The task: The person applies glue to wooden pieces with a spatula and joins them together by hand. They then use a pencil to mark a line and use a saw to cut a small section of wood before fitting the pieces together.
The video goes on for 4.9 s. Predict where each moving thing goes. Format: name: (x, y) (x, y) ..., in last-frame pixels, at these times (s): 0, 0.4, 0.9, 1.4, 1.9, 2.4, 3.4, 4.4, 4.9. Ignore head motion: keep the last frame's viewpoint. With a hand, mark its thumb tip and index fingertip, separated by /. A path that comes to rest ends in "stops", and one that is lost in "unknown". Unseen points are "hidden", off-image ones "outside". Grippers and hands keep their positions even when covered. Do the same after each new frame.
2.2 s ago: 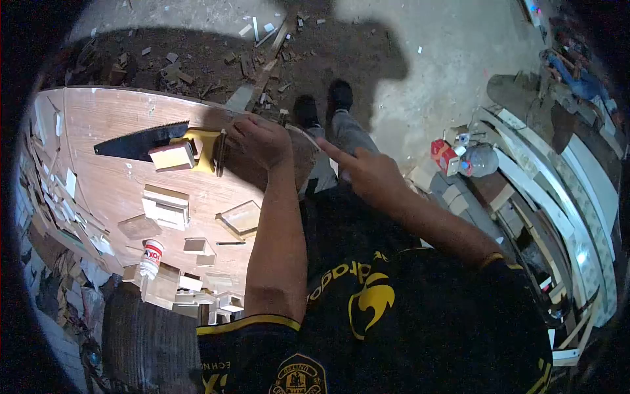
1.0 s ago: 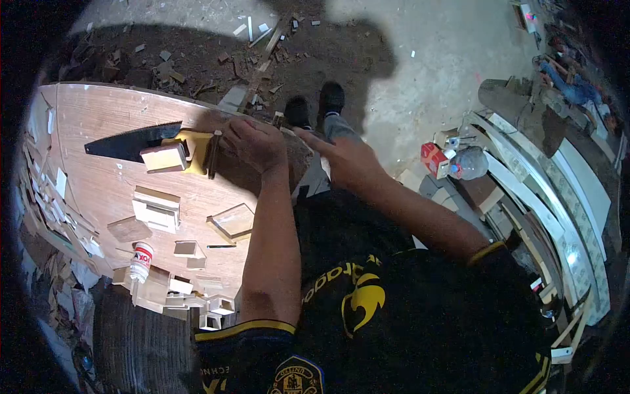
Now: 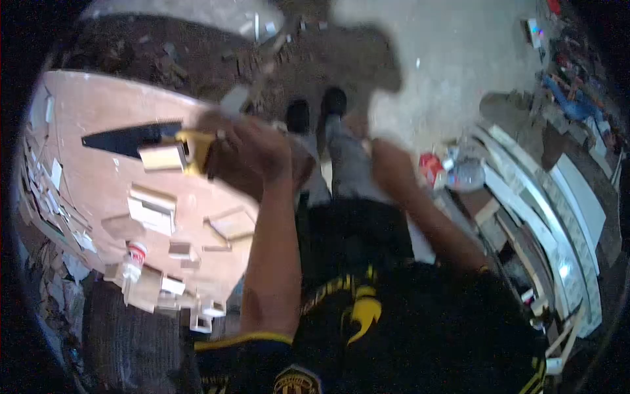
short wooden strip: (241, 122) (252, 128) (274, 149) (282, 155) (263, 268) (247, 325) (244, 365) (237, 380) (234, 355)
thin saw blade with dark handle: (322, 115) (354, 98) (376, 74) (327, 91) (275, 163) (236, 157) stops
left hand: (256, 114)/(248, 113) (250, 123)/(245, 121) (289, 162)/(267, 152) (280, 167)/(269, 157) (267, 272)/(261, 283) (255, 319)/(254, 330) (264, 382)/outside (241, 376)/(224, 391) (226, 362)/(206, 365)
right hand: (373, 150)/(358, 121) (400, 164)/(393, 135) (433, 144)/(428, 111) (408, 155)/(389, 129) (334, 199)/(298, 202) (269, 334)/(244, 319) (254, 365)/(234, 364) (263, 370)/(243, 376) (259, 359)/(244, 348)

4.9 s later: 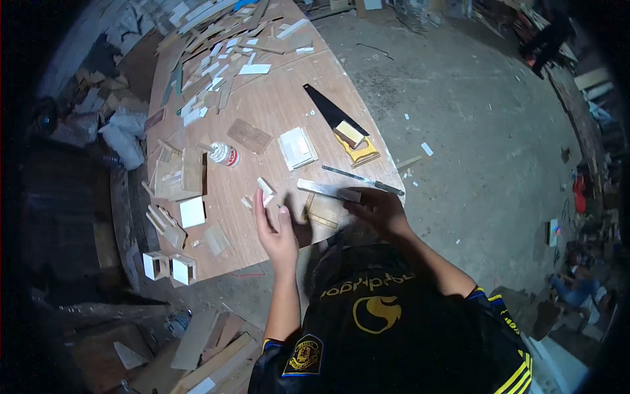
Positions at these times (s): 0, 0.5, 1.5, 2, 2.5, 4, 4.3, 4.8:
short wooden strip: (329, 191) (270, 225) (249, 264) (235, 263) (228, 265) (219, 272) (227, 280) (230, 291)
wooden glue spatula: (205, 148) (205, 148) (205, 148) (205, 148) (204, 149) (272, 229) (259, 225) (267, 247)
left hand: (281, 208)/(261, 190) (251, 227)/(241, 209) (240, 269)/(231, 265) (224, 271)/(224, 260) (237, 270)/(215, 266) (200, 277)/(203, 254) (206, 288)/(210, 265) (208, 298)/(211, 269)
right hand: (346, 208)/(347, 192) (305, 235)/(302, 222) (215, 279)/(219, 289) (201, 144)/(201, 136) (205, 150)/(204, 146) (302, 185)/(285, 187) (291, 184)/(275, 187) (289, 200)/(276, 207)

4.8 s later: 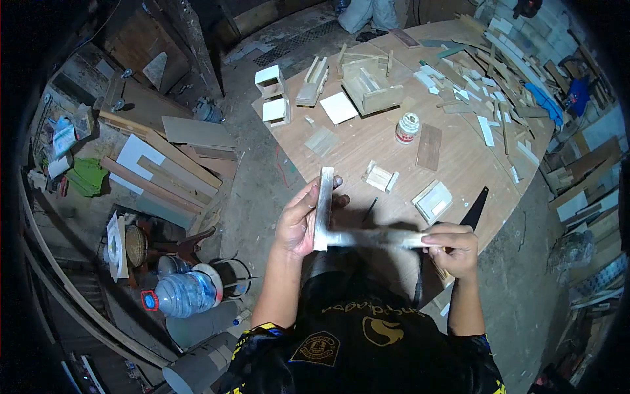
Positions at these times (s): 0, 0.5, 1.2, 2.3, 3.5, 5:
short wooden strip: (324, 209) (323, 213) (310, 212) (311, 222) (335, 213) (327, 209)
wooden glue spatula: (384, 238) (388, 220) (372, 245) (379, 216) (398, 209) (406, 204)
left hand: (308, 187)/(337, 180) (310, 191)/(337, 181) (294, 189)/(318, 174) (301, 198)/(328, 181) (336, 225)/(331, 203) (327, 219)/(321, 197)
right hand: (429, 246)/(423, 238) (431, 236)/(425, 226) (422, 238)/(410, 234) (422, 216)/(417, 215) (445, 214)/(436, 208) (452, 224)/(447, 212)

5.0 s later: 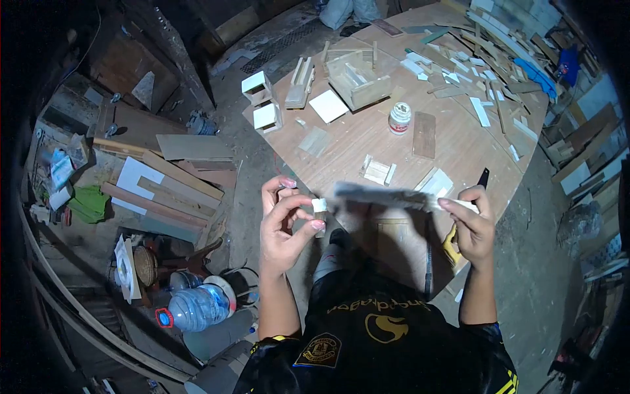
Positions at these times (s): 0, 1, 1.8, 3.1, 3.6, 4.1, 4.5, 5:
wooden glue spatula: (399, 199) (358, 232) (369, 227) (387, 224) (385, 222) (398, 231) (381, 238) (382, 236)
left hand: (322, 222)/(312, 201) (292, 195)/(314, 186) (300, 196)/(321, 183) (302, 194)/(309, 186) (317, 196)/(311, 188) (310, 199)/(307, 189) (310, 197)/(326, 189) (310, 198)/(334, 190)
right hand: (451, 214)/(443, 202) (411, 240)/(404, 230) (423, 236)/(419, 226) (442, 220)/(430, 214) (437, 229)/(428, 218) (445, 226)/(435, 222) (427, 238)/(417, 228) (426, 240)/(417, 228)

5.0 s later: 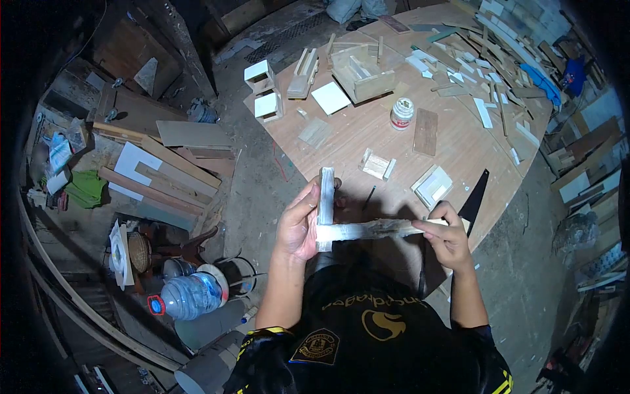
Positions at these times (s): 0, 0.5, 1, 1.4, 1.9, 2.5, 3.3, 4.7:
short wooden strip: (326, 208) (325, 211) (329, 211) (342, 209) (320, 203) (312, 205) (323, 211) (318, 172)
wooden glue spatula: (379, 230) (379, 212) (363, 213) (359, 193) (353, 207) (380, 202) (376, 233) (418, 103)
left hand: (308, 186)/(332, 179) (308, 191)/(330, 177) (315, 194)/(332, 179) (316, 193)/(324, 174) (297, 191)/(303, 171) (286, 186)/(308, 175) (307, 180)/(327, 173) (304, 157)/(313, 155)
right hand: (423, 236)/(415, 223) (426, 232)/(426, 215) (409, 240)/(407, 221) (405, 238)/(404, 217) (397, 252)/(391, 231) (425, 241)/(428, 217) (426, 240)/(417, 222) (436, 112)/(433, 106)

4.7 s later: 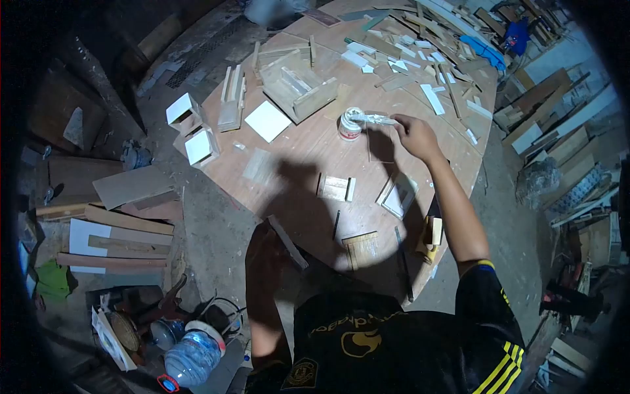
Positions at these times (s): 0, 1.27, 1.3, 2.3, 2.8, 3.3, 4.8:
short wooden strip: (287, 242) (371, 245) (373, 246) (378, 245) (376, 245) (376, 246) (376, 251)
wooden glue spatula: (375, 119) (357, 105) stops
left hand: (268, 232)/(275, 222) (370, 237)/(356, 235) (374, 237)/(359, 235) (373, 231)/(374, 225) (370, 231)/(372, 224) (371, 233)/(370, 226) (372, 240)/(372, 228)
right hand: (398, 128)/(393, 120) (368, 261)/(375, 250) (370, 261)/(377, 251) (374, 264)/(383, 255) (372, 262)/(382, 253) (371, 262)/(381, 254) (375, 269)/(388, 263)

